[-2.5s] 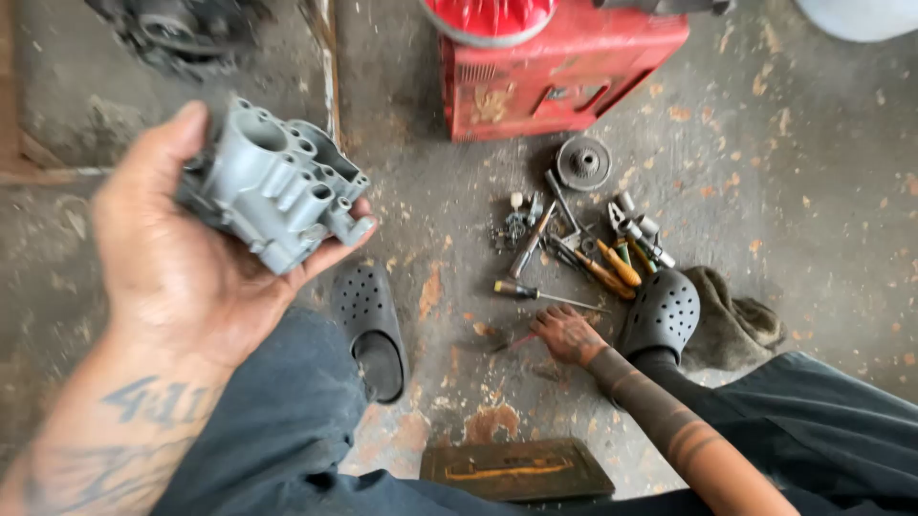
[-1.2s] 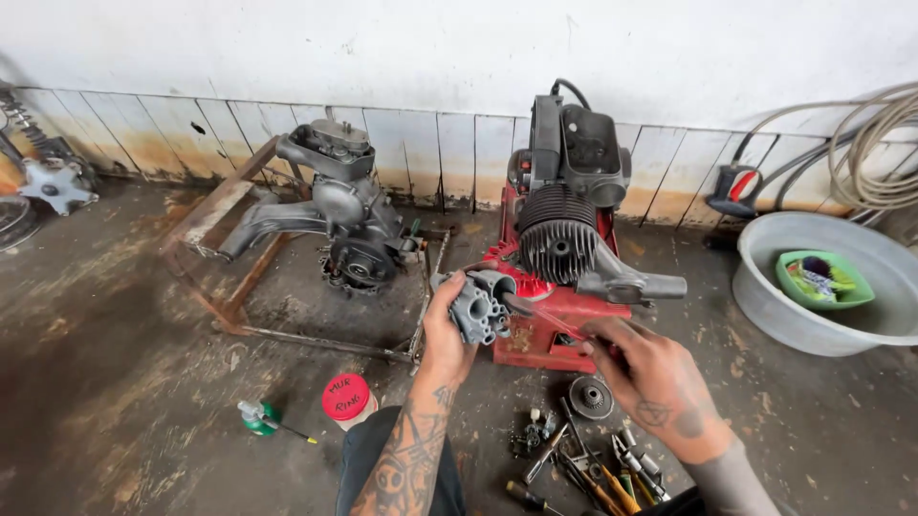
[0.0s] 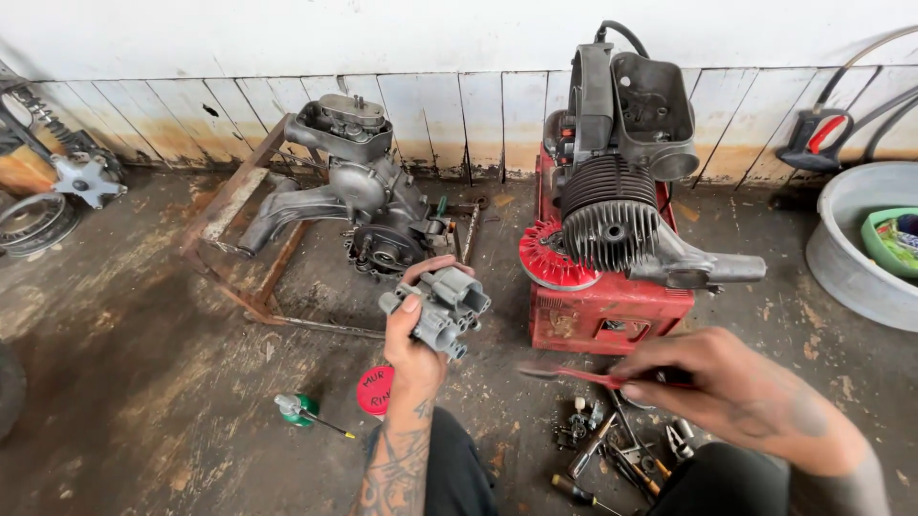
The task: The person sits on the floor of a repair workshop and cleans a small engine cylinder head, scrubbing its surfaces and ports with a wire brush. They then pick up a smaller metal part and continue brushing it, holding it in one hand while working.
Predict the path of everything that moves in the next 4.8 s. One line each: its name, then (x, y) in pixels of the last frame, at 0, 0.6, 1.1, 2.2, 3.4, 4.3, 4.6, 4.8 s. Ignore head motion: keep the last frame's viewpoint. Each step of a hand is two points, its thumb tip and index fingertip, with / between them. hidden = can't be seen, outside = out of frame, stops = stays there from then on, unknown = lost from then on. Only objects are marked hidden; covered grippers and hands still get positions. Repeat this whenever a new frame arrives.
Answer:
grey metal carburetor body: (442, 308) (467, 314) (443, 309) (517, 336) stops
red-handled wire brush: (588, 377) (557, 335) (603, 319) (689, 273) (544, 349) (574, 341) (573, 351) (567, 369)
left hand: (413, 306)/(448, 262) (456, 305)/(473, 268) (403, 287)/(444, 264) (496, 302)/(530, 292) (498, 296)/(532, 296) (489, 299)/(533, 298) stops
right hand: (634, 400)/(624, 382) (608, 376)/(593, 346) (656, 357)/(638, 325) (728, 287)/(719, 270) (588, 351)/(578, 343) (613, 347)/(602, 340) (616, 353)/(603, 347) (608, 362)/(595, 356)

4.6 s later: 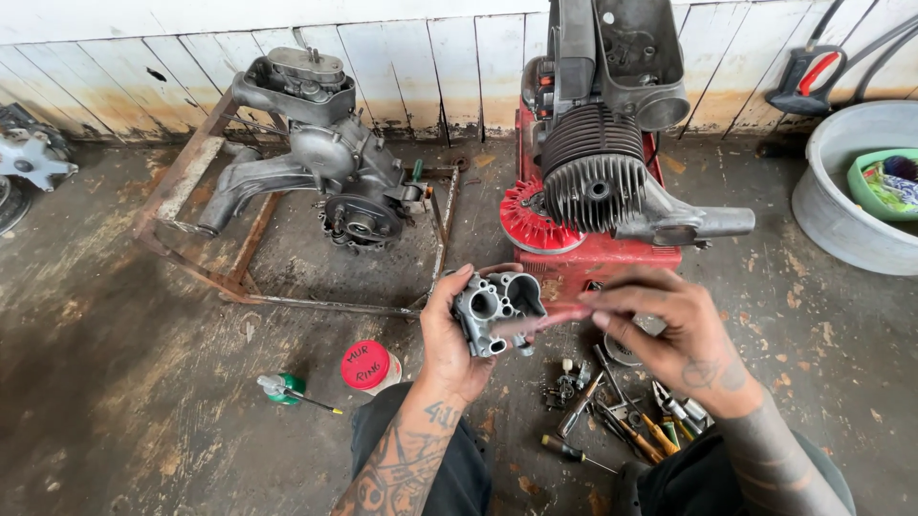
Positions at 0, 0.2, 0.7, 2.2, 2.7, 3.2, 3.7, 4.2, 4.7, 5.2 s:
grey metal carburetor body: (496, 310) (496, 307) (494, 309) (505, 314) (503, 315) (506, 316) (498, 312) (471, 304) (463, 300) (461, 303)
red-handled wire brush: (551, 318) (545, 337) (546, 308) (554, 337) (564, 314) (565, 306) (563, 338) (584, 327) (567, 322) (541, 349)
left hand: (464, 268)/(510, 263) (457, 269)/(508, 266) (455, 269)/(509, 265) (468, 272)/(516, 266) (467, 273)/(516, 271) (469, 274)/(525, 269) (473, 284)/(513, 264) (453, 287)/(480, 250) (471, 293)/(468, 251) (475, 299)/(468, 255)
right hand: (596, 318)/(582, 312) (587, 328)/(573, 323) (586, 312)/(575, 302) (598, 326)/(582, 320) (607, 318)/(594, 310) (608, 318)/(597, 295) (615, 340)/(596, 320) (643, 341)/(619, 317) (620, 341)/(607, 320) (577, 375)/(560, 353)

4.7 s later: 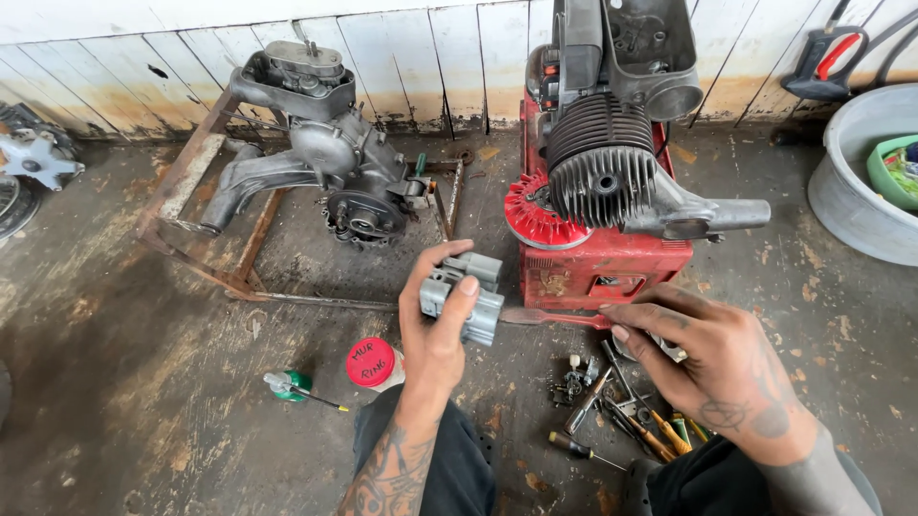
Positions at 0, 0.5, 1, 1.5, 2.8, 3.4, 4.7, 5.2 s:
grey metal carburetor body: (465, 297) (463, 300) (441, 279) (471, 286) (444, 277) (475, 285) (518, 295) (501, 285)
red-handled wire brush: (571, 320) (544, 347) (560, 348) (512, 351) (558, 301) (541, 330) (551, 337) (576, 333)
left hand: (473, 290)/(469, 247) (477, 297)/(470, 251) (402, 267)/(452, 244) (420, 268)/(462, 238) (399, 271)/(439, 242) (427, 272)/(473, 253) (465, 284)/(501, 259) (450, 282)/(479, 248)
right hand: (626, 338)/(612, 317) (581, 373)/(564, 350) (610, 380)/(587, 346) (541, 385)/(520, 345) (610, 325)/(599, 294) (577, 351)/(567, 318) (592, 356)/(580, 350) (622, 358)/(601, 353)

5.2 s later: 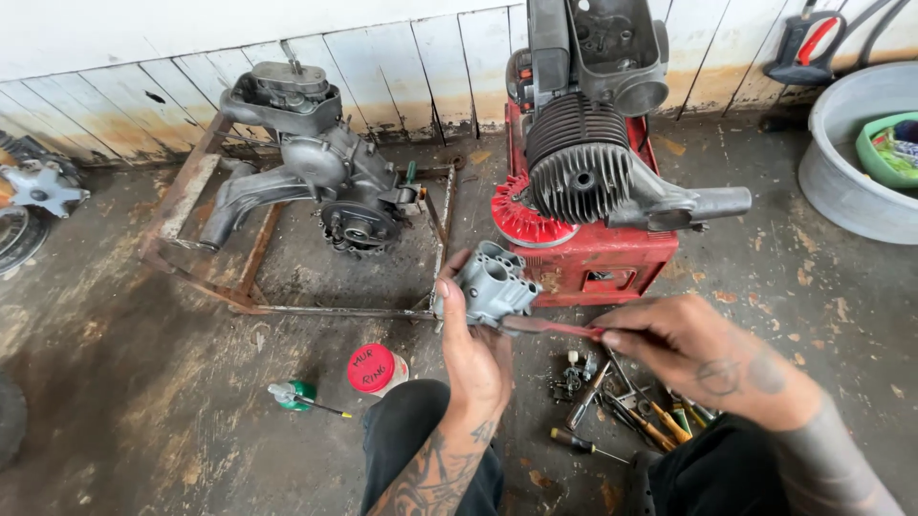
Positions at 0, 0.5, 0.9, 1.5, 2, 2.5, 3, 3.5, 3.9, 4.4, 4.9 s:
grey metal carburetor body: (491, 285) (483, 291) (487, 294) (478, 291) (481, 291) (476, 290) (487, 289) (498, 293) (492, 294) (460, 293) (465, 292)
red-handled wire brush: (567, 328) (571, 338) (553, 311) (560, 310) (552, 319) (550, 338) (547, 335) (534, 341) (534, 341) (576, 343) (560, 349)
left hand: (439, 285)/(469, 250) (430, 289)/(458, 251) (437, 296)/(463, 259) (448, 296)/(454, 260) (440, 295)/(454, 257) (427, 300)/(445, 257) (437, 299)/(459, 252) (451, 296)/(472, 255) (436, 304)/(465, 253) (421, 322)/(434, 255) (447, 319)/(442, 255)
right hand: (612, 350)/(592, 346) (630, 356)/(598, 333) (602, 331)/(581, 299) (612, 332)/(589, 306) (599, 340)/(579, 309) (601, 358)/(583, 340) (593, 354)/(578, 330) (575, 356)/(556, 330) (583, 358)/(563, 331) (632, 359)/(611, 336) (619, 367)/(593, 341)

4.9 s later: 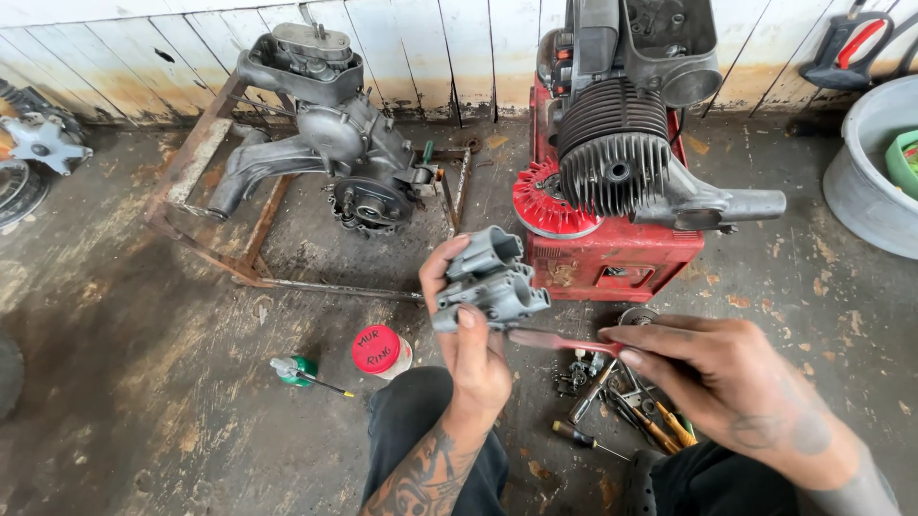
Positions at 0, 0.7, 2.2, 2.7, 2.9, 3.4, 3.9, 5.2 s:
grey metal carburetor body: (488, 281) (499, 279) (533, 298) (565, 294) (557, 313) (549, 304) (522, 295) (509, 292)
red-handled wire brush: (577, 344) (571, 339) (584, 267) (613, 255) (558, 320) (639, 241) (610, 282) (605, 292)
left hand: (470, 307)/(464, 241) (489, 296)/(477, 238) (468, 252)/(523, 266) (515, 262)/(549, 280) (519, 273)/(557, 283) (519, 271)/(543, 264) (523, 271)/(488, 249) (499, 270)/(472, 253)
right hand: (638, 366)/(611, 338) (629, 362)/(611, 340) (556, 337)/(572, 296) (601, 313)/(630, 300) (593, 340)/(586, 277) (634, 292)/(634, 291) (647, 309)/(638, 279) (649, 295)/(646, 267)

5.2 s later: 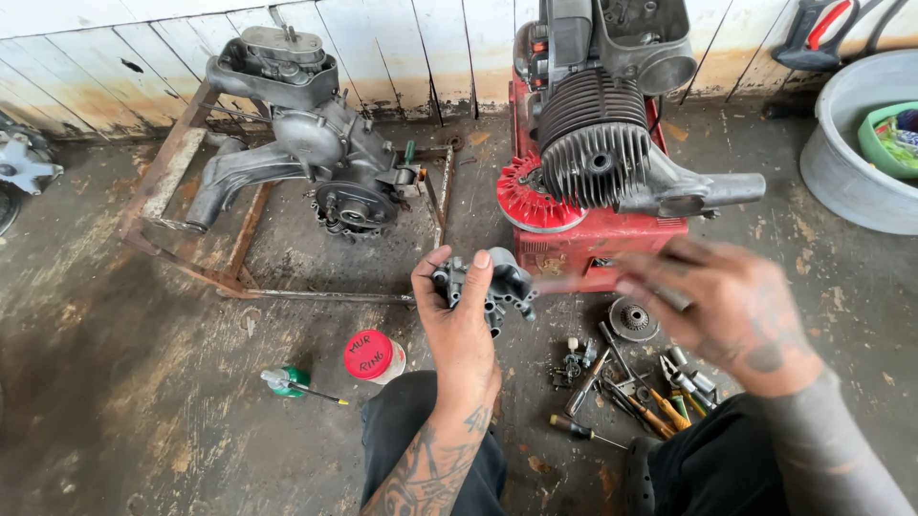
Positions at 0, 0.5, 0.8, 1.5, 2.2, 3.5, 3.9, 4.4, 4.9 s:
grey metal carburetor body: (491, 288) (499, 301) (496, 313) (500, 316) (488, 305) (499, 299) (507, 304) stops
red-handled wire brush: (585, 284) (575, 301) (591, 294) (569, 334) (578, 293) (573, 308) (577, 316) (577, 323) (589, 318)
left hand: (479, 267)/(452, 251) (451, 268)/(474, 263) (464, 278)/(492, 257) (474, 281)/(502, 259) (427, 262)/(491, 266) (453, 259)/(511, 263) (470, 264)/(517, 266) (463, 264)/(507, 263) (463, 265)/(523, 263)
right hand: (629, 284)/(624, 257) (595, 309)/(575, 305) (616, 310)/(600, 280) (600, 336)/(584, 303) (605, 304)/(590, 293) (612, 310)/(605, 281) (613, 317)/(603, 296) (614, 325)/(597, 296) (626, 322)/(613, 297)

